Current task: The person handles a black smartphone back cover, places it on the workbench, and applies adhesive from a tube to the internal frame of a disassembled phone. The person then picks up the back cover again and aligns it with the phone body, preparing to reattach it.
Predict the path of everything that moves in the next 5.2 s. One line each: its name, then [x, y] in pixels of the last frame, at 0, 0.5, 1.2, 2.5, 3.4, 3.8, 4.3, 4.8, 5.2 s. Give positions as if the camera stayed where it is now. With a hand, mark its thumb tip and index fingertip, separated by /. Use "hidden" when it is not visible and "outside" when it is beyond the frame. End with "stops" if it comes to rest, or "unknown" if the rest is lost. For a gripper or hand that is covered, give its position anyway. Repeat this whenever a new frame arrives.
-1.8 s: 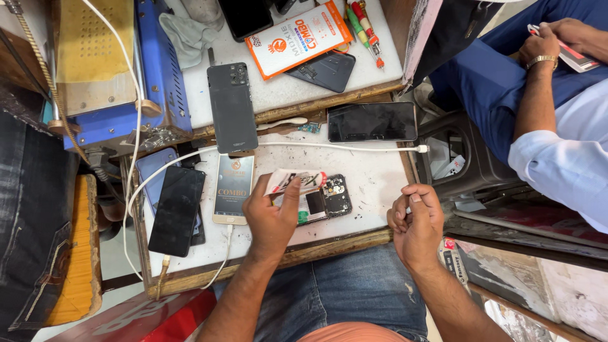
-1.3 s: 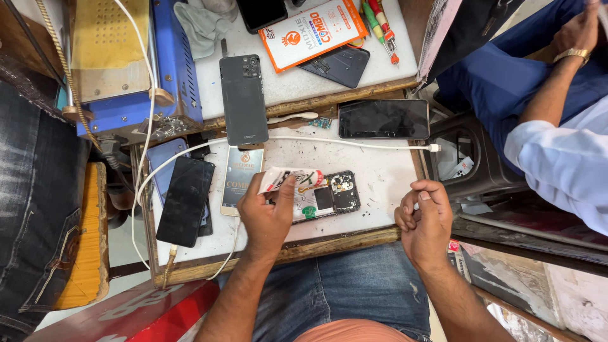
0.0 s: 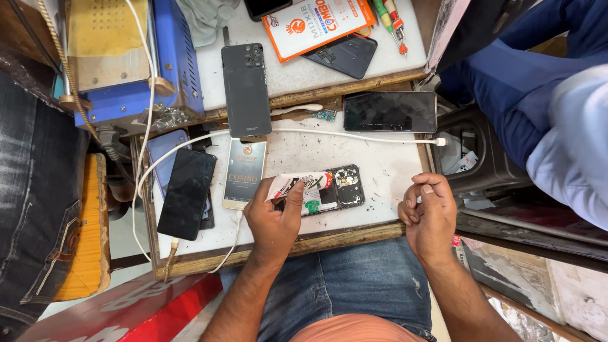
white and red Super X adhesive tube: [300, 184] [302, 190] [308, 211] [242, 224] [222, 229] [267, 228] [258, 230] [260, 232] [253, 234]
small white tube cap: [419, 199] [418, 199] hidden [397, 183] [391, 194] [328, 222] [318, 227] [323, 226] [328, 225]
left hand: [300, 183]/[290, 179] [302, 190]/[293, 185] [306, 212]/[298, 204] [251, 222]/[250, 212] [221, 227]/[228, 215] [264, 225]/[265, 206] [260, 228]/[261, 205] [262, 227]/[262, 207] [261, 233]/[258, 215]
right hand: [425, 187]/[415, 180] [425, 186]/[415, 181] [421, 192]/[415, 178] [402, 185]/[388, 179] [395, 192]/[384, 189] [339, 221]/[328, 220] [329, 226]/[320, 225] [331, 226]/[323, 222] [329, 230]/[328, 223]

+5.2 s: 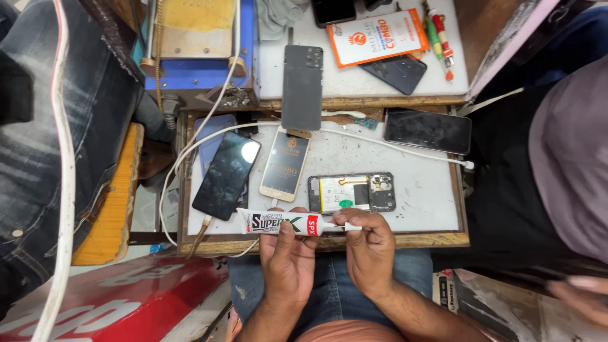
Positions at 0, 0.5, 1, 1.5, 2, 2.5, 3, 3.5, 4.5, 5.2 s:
white and red Super X adhesive tube: [283, 223] [295, 220] [300, 218] [317, 195] [322, 181] [342, 144] [425, 56] [455, 23] stops
small white tube cap: [352, 226] [358, 222] [349, 225] hidden hidden hidden hidden [460, 64] stops
black smartphone back cover: [302, 87] [302, 87] [302, 87] [302, 87] [302, 87] [302, 87] [302, 87] [302, 87] [297, 92] [327, 177]
left hand: [283, 225]/[281, 209] [303, 221]/[298, 205] [312, 221]/[305, 205] [327, 199]/[320, 187] [331, 186]/[324, 176] [317, 176]/[313, 162] [271, 195]/[270, 185] [257, 200]/[256, 192] [287, 130]/[277, 117] [320, 201]/[318, 184]
right hand: [351, 232]/[352, 225] [355, 222]/[358, 215] [353, 223]/[343, 221] [357, 206]/[340, 208] [358, 192]/[337, 199] [380, 163]/[365, 179] [431, 89]/[412, 97] [457, 88]/[450, 90] [514, 256]/[501, 243] [341, 190]/[334, 181]

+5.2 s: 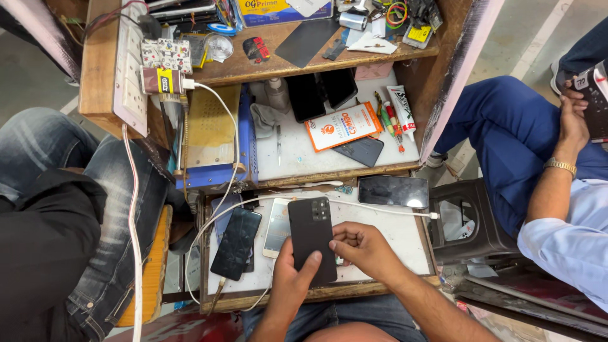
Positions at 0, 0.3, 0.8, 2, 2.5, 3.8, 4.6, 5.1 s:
black smartphone back cover: [313, 239] [318, 243] [322, 245] [325, 246] [326, 244] [322, 255] [325, 258] [327, 258]
left hand: [316, 254]/[314, 239] [322, 250]/[321, 233] [326, 252]/[324, 233] [329, 253]/[329, 234] [325, 255]/[319, 244] [327, 260]/[329, 242] [328, 264]/[331, 248] [329, 267]/[332, 251]
right hand: [334, 243]/[328, 235] [338, 238]/[333, 240] [341, 236]/[335, 241] [346, 238]/[341, 242] [345, 239]/[346, 239] [344, 249]/[342, 250] [346, 247]/[342, 249] [355, 230]/[350, 226]

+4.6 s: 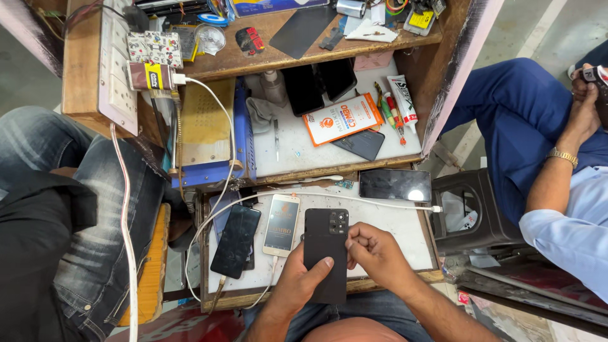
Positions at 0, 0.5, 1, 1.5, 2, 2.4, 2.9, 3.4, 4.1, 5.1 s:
black smartphone back cover: [326, 255] [328, 256] [330, 259] [329, 257] [336, 247] [336, 248] [329, 258] [323, 265] [331, 263] [340, 263]
left hand: [329, 260]/[333, 244] [330, 263]/[333, 247] [331, 266]/[336, 250] [331, 265]/[333, 249] [330, 264]/[328, 244] [331, 265]/[330, 244] [329, 265]/[330, 247] [327, 270]/[334, 247] [333, 273]/[339, 251] [346, 257]/[340, 242]
right hand: [348, 243]/[343, 245] [357, 225]/[351, 221] [355, 226]/[351, 229] [354, 229]/[351, 227] [357, 228]/[358, 226] [356, 228]/[354, 226] [357, 232]/[356, 227] [372, 229]/[371, 223] [357, 238]/[352, 235] [358, 245]/[361, 242]

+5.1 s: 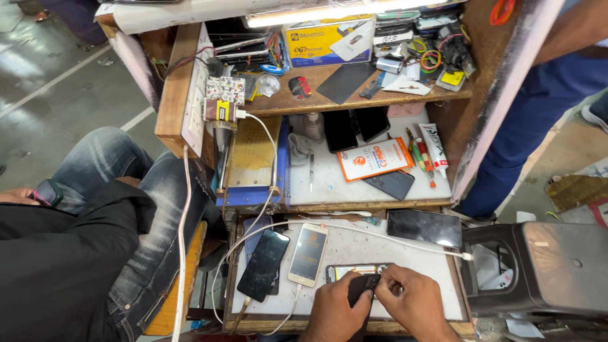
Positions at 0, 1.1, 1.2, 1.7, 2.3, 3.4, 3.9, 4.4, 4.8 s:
black smartphone back cover: [361, 299] [342, 300] [343, 303] [350, 312] stops
left hand: [369, 293]/[363, 277] [349, 278]/[347, 273] [352, 281]/[350, 275] [361, 294]/[358, 281] [359, 299]/[358, 286] stops
right hand: [381, 283]/[384, 280] [455, 260]/[455, 249] [424, 266]/[420, 252] [376, 282]/[368, 276] [373, 284]/[365, 278] [372, 288]/[364, 278] [371, 288]/[368, 283] stops

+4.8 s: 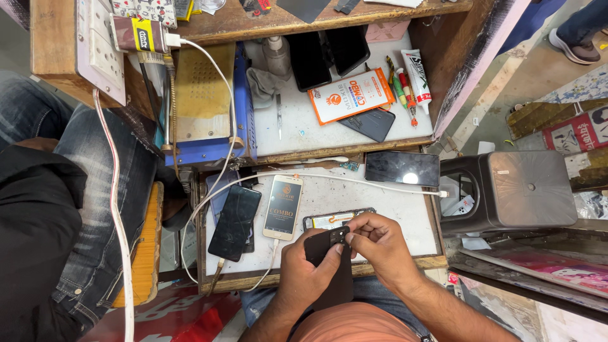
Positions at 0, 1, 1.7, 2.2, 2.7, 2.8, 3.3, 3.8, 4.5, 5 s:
black smartphone back cover: [330, 266] [330, 268] [328, 259] [317, 263] [324, 265] [324, 265] [325, 264] stops
left hand: [339, 248]/[335, 238] [339, 248]/[337, 239] [336, 245]/[329, 235] [323, 240]/[317, 232] [330, 243]/[326, 237] [330, 243]/[326, 238] [331, 242]/[327, 237] [333, 241]/[329, 237] stops
right hand: [349, 237]/[347, 231] [349, 235]/[347, 231] [351, 233]/[348, 225] [353, 255]/[353, 251] [342, 240]/[339, 239] [342, 242]/[340, 240] [344, 242]/[342, 239] stops

